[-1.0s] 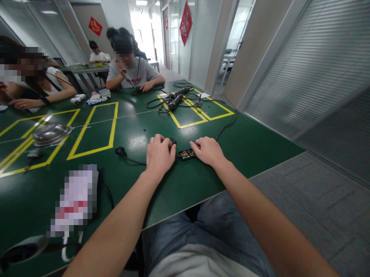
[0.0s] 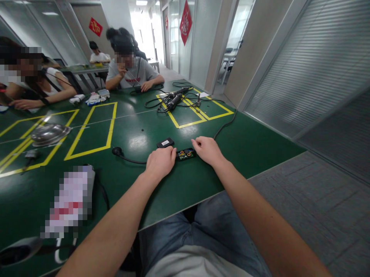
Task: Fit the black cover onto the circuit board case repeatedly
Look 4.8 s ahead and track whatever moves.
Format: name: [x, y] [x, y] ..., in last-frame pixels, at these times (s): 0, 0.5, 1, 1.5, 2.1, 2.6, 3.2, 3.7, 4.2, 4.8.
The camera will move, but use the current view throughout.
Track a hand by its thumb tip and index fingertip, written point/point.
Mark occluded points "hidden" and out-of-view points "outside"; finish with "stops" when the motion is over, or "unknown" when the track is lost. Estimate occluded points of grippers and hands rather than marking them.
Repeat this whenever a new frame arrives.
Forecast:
black cover with white label: [166, 143] [169, 144] [186, 151] [185, 153] [181, 145] [175, 145] [175, 145] [175, 145] [173, 145] [185, 153]
left hand: [174, 150]/[172, 157] [173, 150]/[170, 141] [184, 156]/[188, 148] [185, 158]/[190, 150] [179, 151]/[181, 143] [175, 148]/[172, 153] [179, 150]/[173, 156] [178, 151]/[173, 159] [170, 148]/[171, 141] [183, 156]/[186, 151]

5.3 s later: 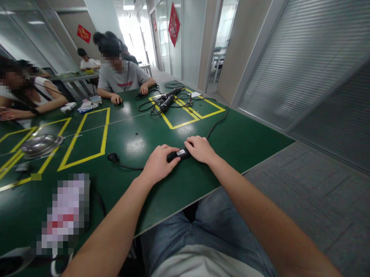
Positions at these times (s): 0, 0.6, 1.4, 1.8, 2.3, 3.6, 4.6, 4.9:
black cover with white label: [179, 153] [179, 151] [168, 146] [168, 146] [169, 147] [181, 155] [169, 148] [171, 147]
left hand: [177, 158]/[180, 152] [176, 155]/[177, 141] [170, 151]/[166, 159] [170, 150]/[166, 157] [170, 152]/[167, 155] [179, 160]/[182, 151] [166, 152]/[165, 143] [169, 148]/[167, 158]

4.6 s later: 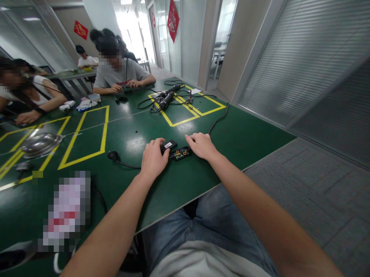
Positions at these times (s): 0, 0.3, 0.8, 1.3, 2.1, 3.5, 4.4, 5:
black cover with white label: [169, 145] [171, 145] [170, 145] [170, 145] [181, 151] [183, 152] [186, 155] [185, 159]
black circuit board case with power cord: [182, 153] [181, 153] [181, 152] [181, 154] [184, 155] [184, 156] [187, 160] [186, 163]
left hand: [166, 150]/[165, 141] [168, 146]/[167, 155] [169, 146]/[166, 154] [170, 149]/[166, 157] [180, 155]/[182, 149] [186, 157]/[184, 149] [191, 160]/[185, 154] [185, 165]/[183, 158]
right hand: [184, 136]/[187, 147] [185, 138]/[189, 148] [186, 136]/[191, 148] [185, 140]/[190, 149] [186, 132]/[188, 146] [183, 143]/[179, 140] [185, 150]/[183, 150] [184, 158]/[181, 156]

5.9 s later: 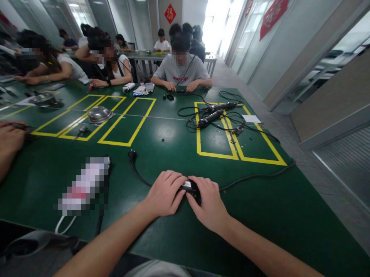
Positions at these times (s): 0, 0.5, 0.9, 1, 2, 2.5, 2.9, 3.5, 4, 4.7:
black cover with white label: [187, 186] [176, 170] [175, 169] [175, 169] [172, 170] [172, 168] [172, 168] [173, 168] [184, 181] [187, 185]
left hand: [184, 190]/[188, 181] [174, 174]/[175, 169] [173, 173]/[174, 168] [173, 173]/[174, 168] [172, 174]/[173, 165] [177, 180]/[166, 186] [176, 178]/[167, 186] [174, 175]/[172, 165] [178, 185]/[185, 170] [184, 190]/[188, 180]
right hand: [189, 190]/[186, 181] [189, 187]/[187, 182] [193, 185]/[194, 191] [192, 188]/[194, 194] [197, 177]/[195, 183] [190, 181]/[193, 182] [196, 176]/[193, 180] [195, 177]/[193, 179] [200, 174]/[194, 175] [194, 178]/[193, 184]

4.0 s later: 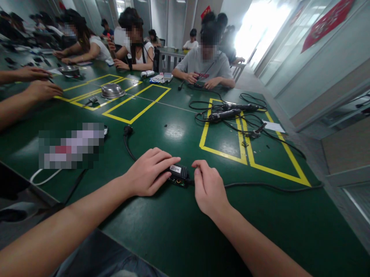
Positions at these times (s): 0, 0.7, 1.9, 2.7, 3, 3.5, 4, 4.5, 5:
left hand: [168, 174]/[180, 160] [173, 181]/[181, 173] [175, 185]/[178, 174] stops
right hand: [197, 168]/[190, 169] [189, 172]/[187, 179] stops

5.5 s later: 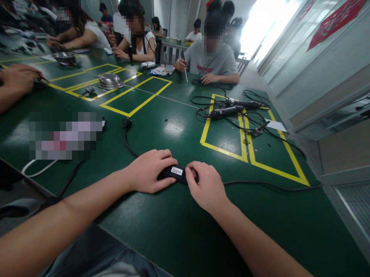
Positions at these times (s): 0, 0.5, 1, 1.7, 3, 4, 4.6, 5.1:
black cover with white label: [176, 172] [176, 173] [176, 172] [176, 172] [176, 172] [176, 172] [169, 151] [171, 150]
left hand: [175, 181]/[176, 169] [175, 181]/[176, 169] [175, 181]/[176, 170] [175, 181]/[177, 169] [175, 180]/[176, 169] [176, 180]/[176, 169] [168, 156]/[163, 155] [170, 160]/[161, 165]

